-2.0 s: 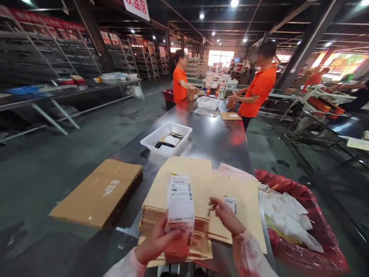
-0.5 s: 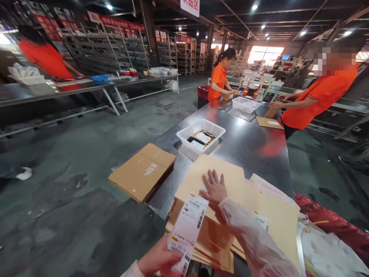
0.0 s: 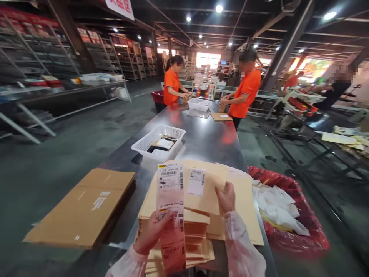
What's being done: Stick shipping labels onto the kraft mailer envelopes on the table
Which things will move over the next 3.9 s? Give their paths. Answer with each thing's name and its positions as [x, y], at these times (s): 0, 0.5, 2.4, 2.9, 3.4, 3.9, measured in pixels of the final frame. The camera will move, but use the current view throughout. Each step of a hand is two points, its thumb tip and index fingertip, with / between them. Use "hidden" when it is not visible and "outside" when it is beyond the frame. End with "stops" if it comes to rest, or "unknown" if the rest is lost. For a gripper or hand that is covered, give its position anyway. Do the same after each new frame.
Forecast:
strip of shipping labels: [171, 215] [174, 221] [160, 233] [174, 226] [177, 231] [172, 232]
kraft mailer envelope: [193, 187] [232, 209] [235, 209] hidden hidden hidden
kraft mailer envelope: hidden [180, 192] [188, 189] [231, 207] stops
left hand: [173, 211]/[177, 209] [178, 222]/[181, 222] [163, 256]/[170, 240] [177, 250]/[182, 236] [175, 223]/[178, 223] [179, 223]/[179, 216]
right hand: [220, 185]/[225, 181] [232, 198]/[237, 192] [213, 180]/[219, 175] [231, 199]/[236, 192] [173, 228]/[173, 218] [176, 195]/[178, 195]

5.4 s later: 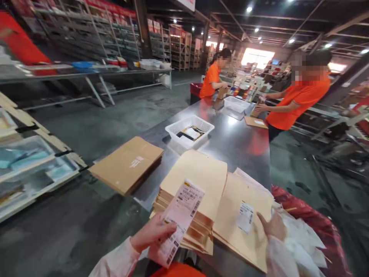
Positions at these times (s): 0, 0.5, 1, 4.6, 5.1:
strip of shipping labels: [178, 223] [177, 228] [182, 218] [160, 211] [179, 213]
stack of kraft mailer envelopes: [190, 200] [190, 200] [190, 200] [177, 200] [171, 200]
left hand: [177, 226]/[182, 224] [191, 204]/[188, 204] [191, 193]/[184, 201] [168, 183]/[170, 175] [177, 214]/[179, 214]
right hand: [258, 206]/[266, 205] [188, 212]/[189, 205] [192, 193]/[195, 196] unknown

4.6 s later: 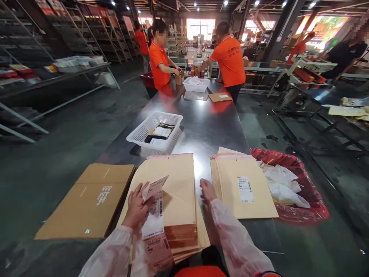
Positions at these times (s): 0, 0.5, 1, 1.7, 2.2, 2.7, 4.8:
strip of shipping labels: [155, 227] [170, 224] [154, 246] [147, 241] [142, 238] [152, 235] [151, 234]
kraft mailer envelope: [167, 189] [160, 187] [160, 187] [160, 187] [169, 186] hidden hidden
kraft mailer envelope: hidden hidden hidden hidden hidden [157, 192] [225, 183]
left hand: [152, 196]/[152, 186] [168, 228]/[173, 222] [153, 220]/[159, 222] unknown

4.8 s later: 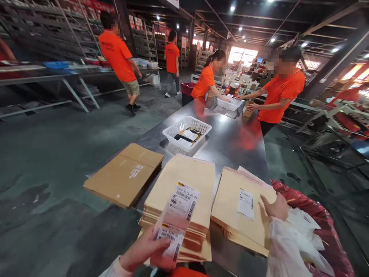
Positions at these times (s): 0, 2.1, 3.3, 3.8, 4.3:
strip of shipping labels: [175, 223] [166, 223] [171, 223] [170, 225] [169, 229]
kraft mailer envelope: [183, 187] [240, 206] [243, 207] [243, 207] hidden
kraft mailer envelope: hidden [183, 187] [183, 187] [188, 188] [243, 203]
left hand: [171, 240]/[178, 228] [168, 225]/[174, 220] [174, 230]/[177, 222] unknown
right hand: [261, 190]/[269, 188] [243, 197]/[248, 193] [185, 174]/[188, 175] [206, 176]/[215, 174] [258, 196]/[266, 193]

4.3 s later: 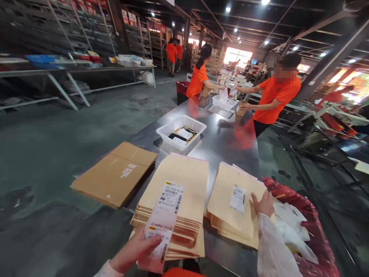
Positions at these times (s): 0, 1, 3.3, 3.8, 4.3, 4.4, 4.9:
strip of shipping labels: [162, 226] [170, 232] [166, 225] [150, 240] [162, 231] [163, 230] [181, 227]
kraft mailer envelope: [236, 200] [238, 209] hidden hidden hidden hidden hidden
kraft mailer envelope: hidden hidden [176, 187] [207, 192] [236, 197] [236, 198] [243, 206]
left hand: [163, 235]/[171, 228] [173, 206]/[171, 214] [173, 218]/[176, 214] [145, 256]/[155, 253] [159, 239]/[167, 238] [161, 238]/[168, 238] [176, 234]/[177, 237]
right hand: [251, 193]/[259, 189] [176, 205]/[175, 207] [180, 179]/[182, 179] unknown

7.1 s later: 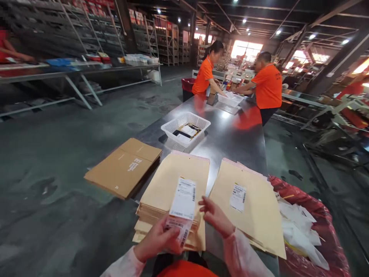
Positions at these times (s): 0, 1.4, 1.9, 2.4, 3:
strip of shipping labels: [181, 212] [153, 233] [163, 224] [186, 215] [171, 219]
kraft mailer envelope: [176, 182] [176, 182] [190, 183] [239, 198] [239, 198]
left hand: [179, 231]/[183, 219] [150, 252]/[157, 252] [165, 225]/[170, 224] [183, 220]/[188, 214] [173, 202]/[171, 210]
right hand: [205, 206]/[208, 197] [172, 178]/[176, 165] [217, 180]/[221, 177] unknown

